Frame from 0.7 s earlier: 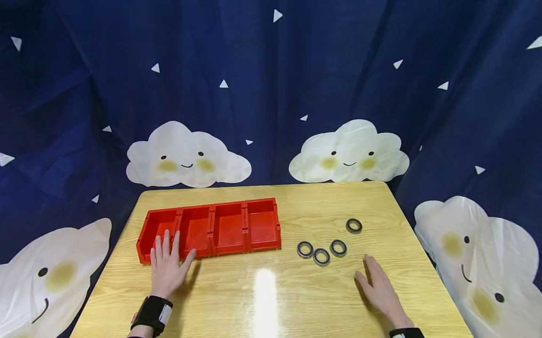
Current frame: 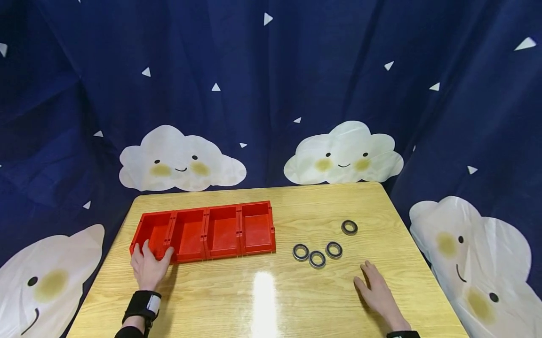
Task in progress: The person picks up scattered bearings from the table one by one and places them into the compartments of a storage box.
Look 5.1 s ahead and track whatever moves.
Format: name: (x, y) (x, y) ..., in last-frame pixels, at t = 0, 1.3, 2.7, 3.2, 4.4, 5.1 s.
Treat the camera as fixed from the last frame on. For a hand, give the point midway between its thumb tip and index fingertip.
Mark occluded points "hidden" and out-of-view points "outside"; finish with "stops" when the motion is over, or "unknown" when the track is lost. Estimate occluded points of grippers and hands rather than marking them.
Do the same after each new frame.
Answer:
red four-compartment storage box: (205, 233) (249, 220) (268, 218) stops
left hand: (163, 245) (186, 236) (214, 246) stops
right hand: (361, 270) (359, 271) (346, 257) (305, 245) (296, 247) (300, 250)

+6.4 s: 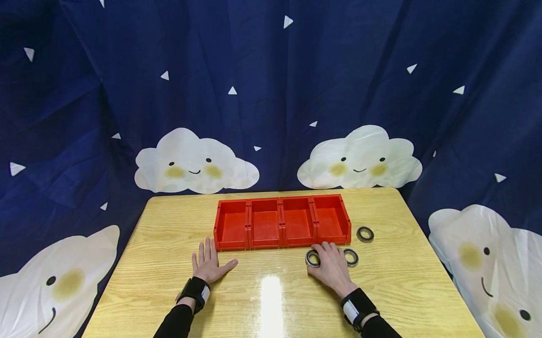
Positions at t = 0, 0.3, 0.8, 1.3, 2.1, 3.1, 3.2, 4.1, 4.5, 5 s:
black and silver ring bearing: (313, 258) (315, 253) (323, 239) (325, 229) (326, 219) (320, 206) (323, 204) (325, 218) stops
right hand: (313, 256) (314, 252) (322, 237) (325, 228) (325, 218) (320, 205) (323, 204) (326, 218) (325, 220) (339, 210)

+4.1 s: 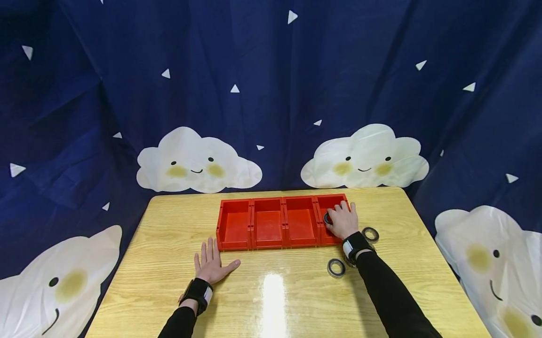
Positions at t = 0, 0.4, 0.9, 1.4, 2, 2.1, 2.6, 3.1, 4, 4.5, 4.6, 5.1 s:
black and silver ring bearing: (336, 268) (336, 268) (336, 268) (336, 268) (336, 268) (336, 268) (336, 268) (336, 267) (333, 262) (317, 238) (313, 233) (304, 217)
left hand: (229, 250) (229, 250) (230, 250) (231, 248) (278, 249) (291, 252) (330, 263) (340, 266) (337, 263) (322, 240) (318, 235) (306, 217)
right hand: (330, 218) (329, 220) (343, 211) (368, 236) (368, 250) (367, 251) (364, 257) stops

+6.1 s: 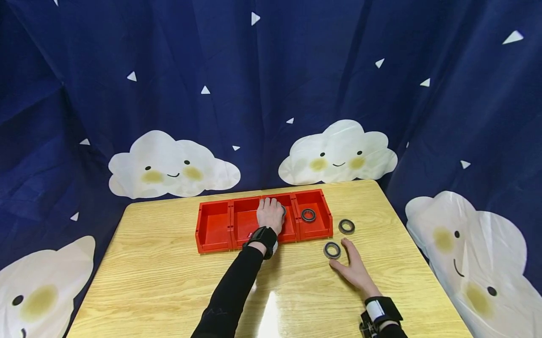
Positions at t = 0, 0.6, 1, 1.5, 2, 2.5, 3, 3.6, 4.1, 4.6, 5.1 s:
black and silver ring bearing: (332, 251) (332, 251) (332, 251) (332, 251) (332, 251) (332, 251) (332, 251) (331, 251) (331, 250) (322, 247) (310, 245)
left hand: (281, 213) (279, 214) (281, 217) (284, 217) (258, 225) (210, 238) (211, 247) stops
right hand: (339, 249) (339, 249) (338, 250) (338, 250) (338, 251) (336, 251) (333, 249) (333, 248) (332, 249) (323, 247) (311, 245)

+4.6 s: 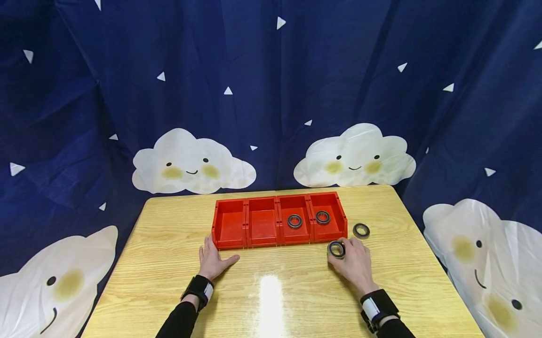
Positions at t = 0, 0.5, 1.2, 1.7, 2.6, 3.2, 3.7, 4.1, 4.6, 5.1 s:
black and silver ring bearing: (336, 249) (325, 247) (312, 244) (306, 245) (291, 254) (288, 257) (287, 261) stops
right hand: (337, 249) (325, 247) (310, 244) (305, 245) (292, 255) (288, 257) (287, 260) stops

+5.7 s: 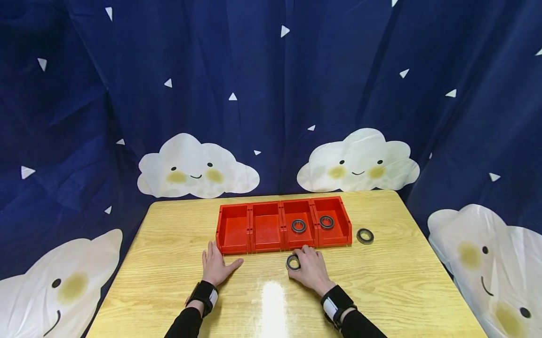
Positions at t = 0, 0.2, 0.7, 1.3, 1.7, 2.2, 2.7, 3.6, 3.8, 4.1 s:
black and silver ring bearing: (294, 262) (294, 260) (292, 254) (286, 242) (278, 231) (269, 221) (267, 227) stops
right hand: (294, 263) (293, 260) (292, 254) (286, 242) (279, 230) (271, 221) (267, 229) (316, 206) (345, 211) (362, 222)

